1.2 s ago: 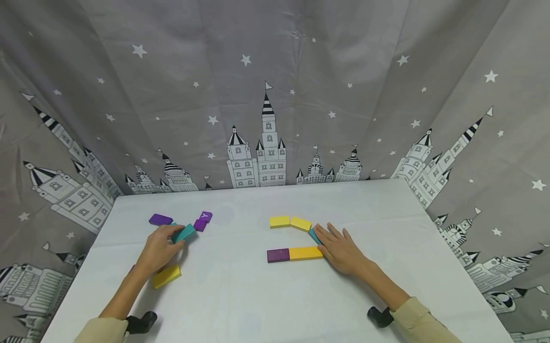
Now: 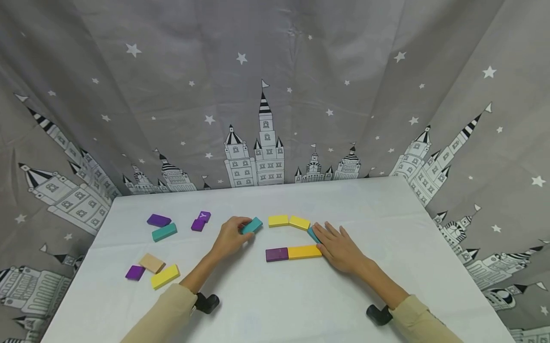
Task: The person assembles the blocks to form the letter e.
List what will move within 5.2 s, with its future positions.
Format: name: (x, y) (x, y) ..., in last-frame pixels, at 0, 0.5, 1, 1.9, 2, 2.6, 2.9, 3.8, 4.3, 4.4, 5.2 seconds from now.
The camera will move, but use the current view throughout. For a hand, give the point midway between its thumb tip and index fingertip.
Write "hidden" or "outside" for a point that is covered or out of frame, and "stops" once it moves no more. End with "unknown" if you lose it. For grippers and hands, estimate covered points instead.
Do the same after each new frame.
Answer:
yellow rectangular block: (165, 276) (165, 276) (165, 276) (165, 276) (165, 276) (165, 276) (165, 275) (167, 272) (169, 276) (169, 276) (202, 263)
left hand: (242, 227) (248, 228) (248, 227) (249, 227) (248, 226) (216, 230) (193, 241) (164, 265) (163, 273) (162, 274) (195, 260)

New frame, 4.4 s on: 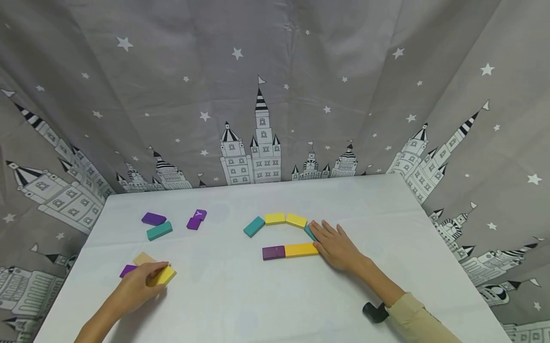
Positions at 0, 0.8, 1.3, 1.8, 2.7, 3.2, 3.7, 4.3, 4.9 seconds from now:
yellow rectangular block: (164, 275) (198, 262) (226, 251) (239, 248) (245, 246) stops
left hand: (158, 274) (191, 259) (217, 248) (230, 246) (236, 242) (238, 242) (227, 239) (188, 221) (188, 217)

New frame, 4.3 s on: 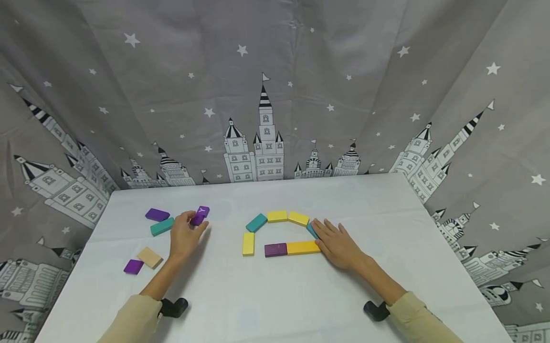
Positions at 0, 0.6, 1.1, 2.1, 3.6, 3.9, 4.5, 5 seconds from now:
purple block with letter Y: (203, 211) (203, 211) (203, 210) (220, 207) (260, 246) stops
left hand: (191, 217) (191, 213) (192, 212) (210, 209) (249, 245) stops

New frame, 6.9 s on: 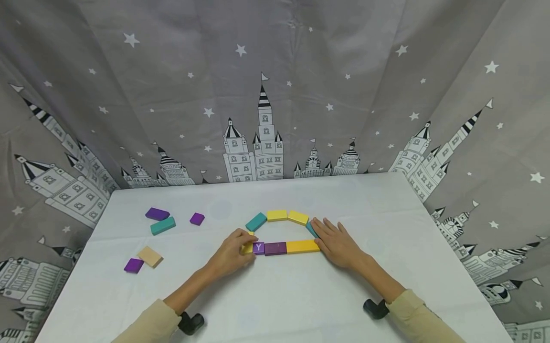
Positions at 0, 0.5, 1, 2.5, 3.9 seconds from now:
teal rectangular block: (162, 226) (162, 226) (162, 226) (175, 230) (233, 247)
left hand: (246, 247) (209, 232) (165, 222) (166, 230) (223, 248)

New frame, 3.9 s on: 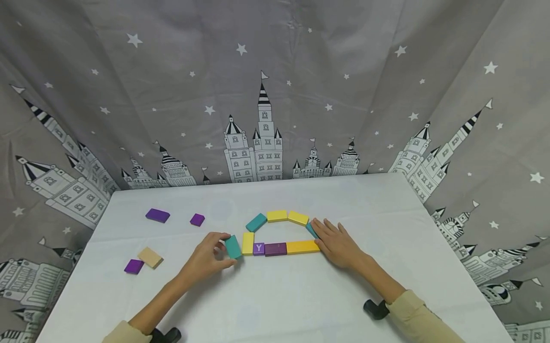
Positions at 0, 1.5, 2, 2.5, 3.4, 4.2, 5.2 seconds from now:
teal rectangular block: (233, 248) (250, 267) (250, 267) (250, 267) (250, 267) (250, 263) (250, 263)
left hand: (223, 248) (241, 267) (241, 267) (241, 267) (241, 267) (202, 247) (150, 255)

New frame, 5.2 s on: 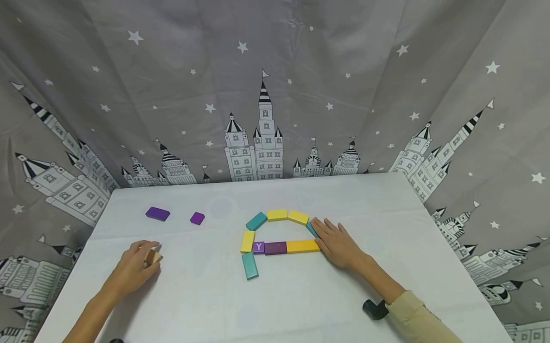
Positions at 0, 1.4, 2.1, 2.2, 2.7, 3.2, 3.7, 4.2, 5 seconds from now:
plain wooden block: (152, 255) (212, 251) (258, 273) (261, 277) (268, 283) stops
left hand: (150, 253) (199, 252) (244, 271) (247, 274) (255, 281) (256, 284) (252, 281) stops

